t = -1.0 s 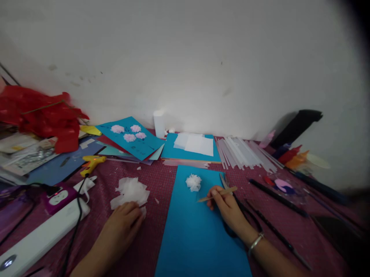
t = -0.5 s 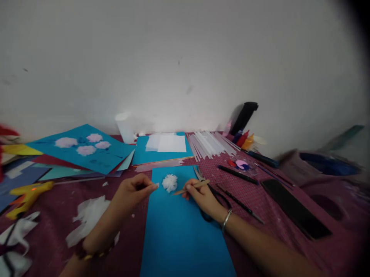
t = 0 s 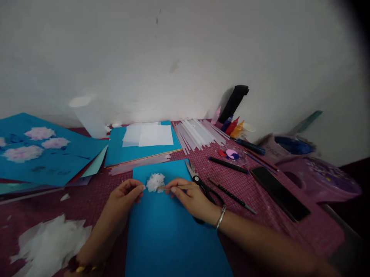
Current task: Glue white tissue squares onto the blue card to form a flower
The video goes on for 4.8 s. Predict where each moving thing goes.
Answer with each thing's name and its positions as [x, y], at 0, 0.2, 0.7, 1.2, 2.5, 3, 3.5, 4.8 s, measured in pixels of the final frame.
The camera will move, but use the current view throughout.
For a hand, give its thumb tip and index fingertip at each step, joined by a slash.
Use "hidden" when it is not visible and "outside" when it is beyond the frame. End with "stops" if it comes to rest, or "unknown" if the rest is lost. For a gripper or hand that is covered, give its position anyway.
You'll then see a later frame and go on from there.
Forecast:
pointed wooden stick: [177, 188] [176, 186] [177, 186] [183, 188] [187, 189] [184, 191] [177, 193] [183, 193]
white tissue square: [143, 188] [145, 191] [157, 189] [158, 190] hidden hidden hidden hidden
white tissue square: hidden hidden hidden hidden hidden [82, 266] hidden [155, 188]
left hand: [146, 185]/[141, 188] [149, 190]/[145, 192] [156, 193]/[156, 188] [156, 194]/[155, 187] [85, 234]/[85, 234] outside/[76, 273] unknown
right hand: [171, 187]/[165, 191] [172, 186]/[165, 189] [174, 186]/[167, 191] [176, 187]/[172, 193] [177, 187]/[176, 193] [175, 191]/[173, 197] [171, 194]/[166, 198] [176, 190]/[170, 196]

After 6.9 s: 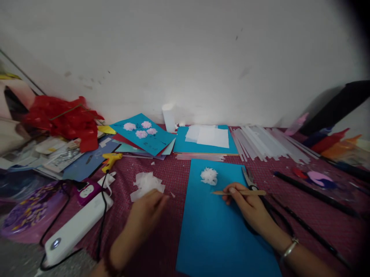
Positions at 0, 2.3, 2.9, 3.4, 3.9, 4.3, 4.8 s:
white tissue square: hidden hidden hidden hidden hidden [147, 176] [160, 188]

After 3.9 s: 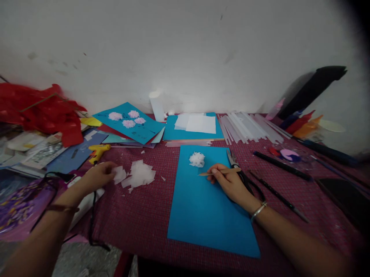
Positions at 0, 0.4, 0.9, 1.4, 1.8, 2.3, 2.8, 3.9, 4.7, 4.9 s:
pointed wooden stick: [220, 172] [220, 172] [223, 170] [215, 175] [215, 173] [214, 174] [229, 160] [219, 158] [219, 157] [225, 158]
white tissue square: hidden [138, 164] [150, 172] [205, 178] [206, 179] [202, 176] [183, 145] [190, 161] [201, 168] [201, 165]
right hand: [212, 169]/[211, 177] [212, 168]/[210, 177] [214, 169]/[208, 172] [207, 179]/[208, 175] [210, 174]/[211, 173] [209, 177]/[208, 174] [220, 158]/[213, 163] [214, 155]/[210, 160] [213, 155]/[208, 161] [218, 155]/[212, 159]

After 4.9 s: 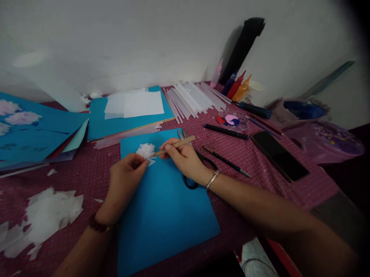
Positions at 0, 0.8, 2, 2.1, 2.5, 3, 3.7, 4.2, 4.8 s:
pointed wooden stick: [173, 146] [164, 160] [170, 160] [170, 161] [169, 162] [169, 161] [165, 151] [172, 152] [157, 164]
white tissue square: hidden hidden hidden outside outside [60, 200] [133, 172] [146, 160] hidden
left hand: [149, 160]/[145, 165] [138, 153]/[138, 165] [21, 220]/[23, 203] outside/[2, 223] outside unknown
right hand: [165, 146]/[159, 153] [158, 162]/[150, 163] [159, 164]/[158, 171] [158, 164]/[159, 174] [157, 165]/[159, 175] [158, 161]/[156, 169] [158, 151]/[151, 153] [163, 151]/[158, 153] [154, 165]/[146, 166]

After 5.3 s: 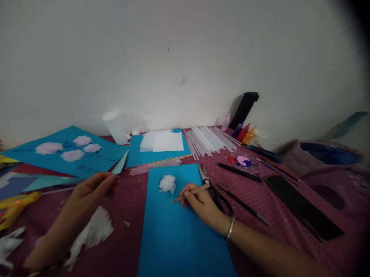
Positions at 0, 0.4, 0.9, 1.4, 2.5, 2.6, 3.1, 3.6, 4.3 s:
pointed wooden stick: [191, 192] [190, 198] [192, 198] [191, 197] [192, 198] [192, 198] [191, 198] [191, 199] [178, 205]
white tissue square: hidden hidden hidden hidden hidden hidden hidden [72, 232] [75, 220]
left hand: [119, 178]/[119, 181] [65, 218]/[58, 224] [87, 214]/[86, 216] [75, 228]/[57, 243] [84, 224]/[83, 224] [80, 224]/[82, 225] [78, 228]/[79, 227] [63, 232]/[68, 232] [66, 230]/[67, 233]
right hand: [185, 191]/[184, 199] [181, 199]/[180, 207] [181, 199]/[179, 206] [181, 200]/[179, 207] [181, 199]/[179, 207] [181, 199]/[179, 207] [181, 200]/[179, 207] [181, 201]/[179, 209] [168, 205]/[162, 208]

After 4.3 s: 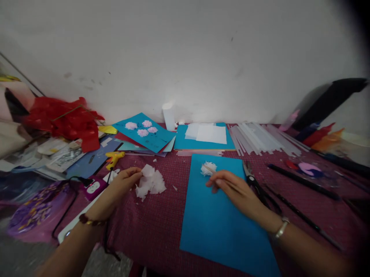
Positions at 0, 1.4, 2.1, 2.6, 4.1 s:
pointed wooden stick: [224, 182] [228, 172] [232, 161] [238, 164] [238, 253]
white tissue square: [147, 172] [204, 168] [207, 177] [213, 174] hidden
left hand: [144, 175]/[143, 177] [207, 165]/[203, 165] [209, 176]/[205, 178] [210, 174]/[208, 175] [228, 227]/[241, 239]
right hand: [215, 179]/[209, 180] [224, 171]/[222, 179] [224, 161]/[222, 165] [229, 162]/[227, 166] [236, 268]/[220, 248]

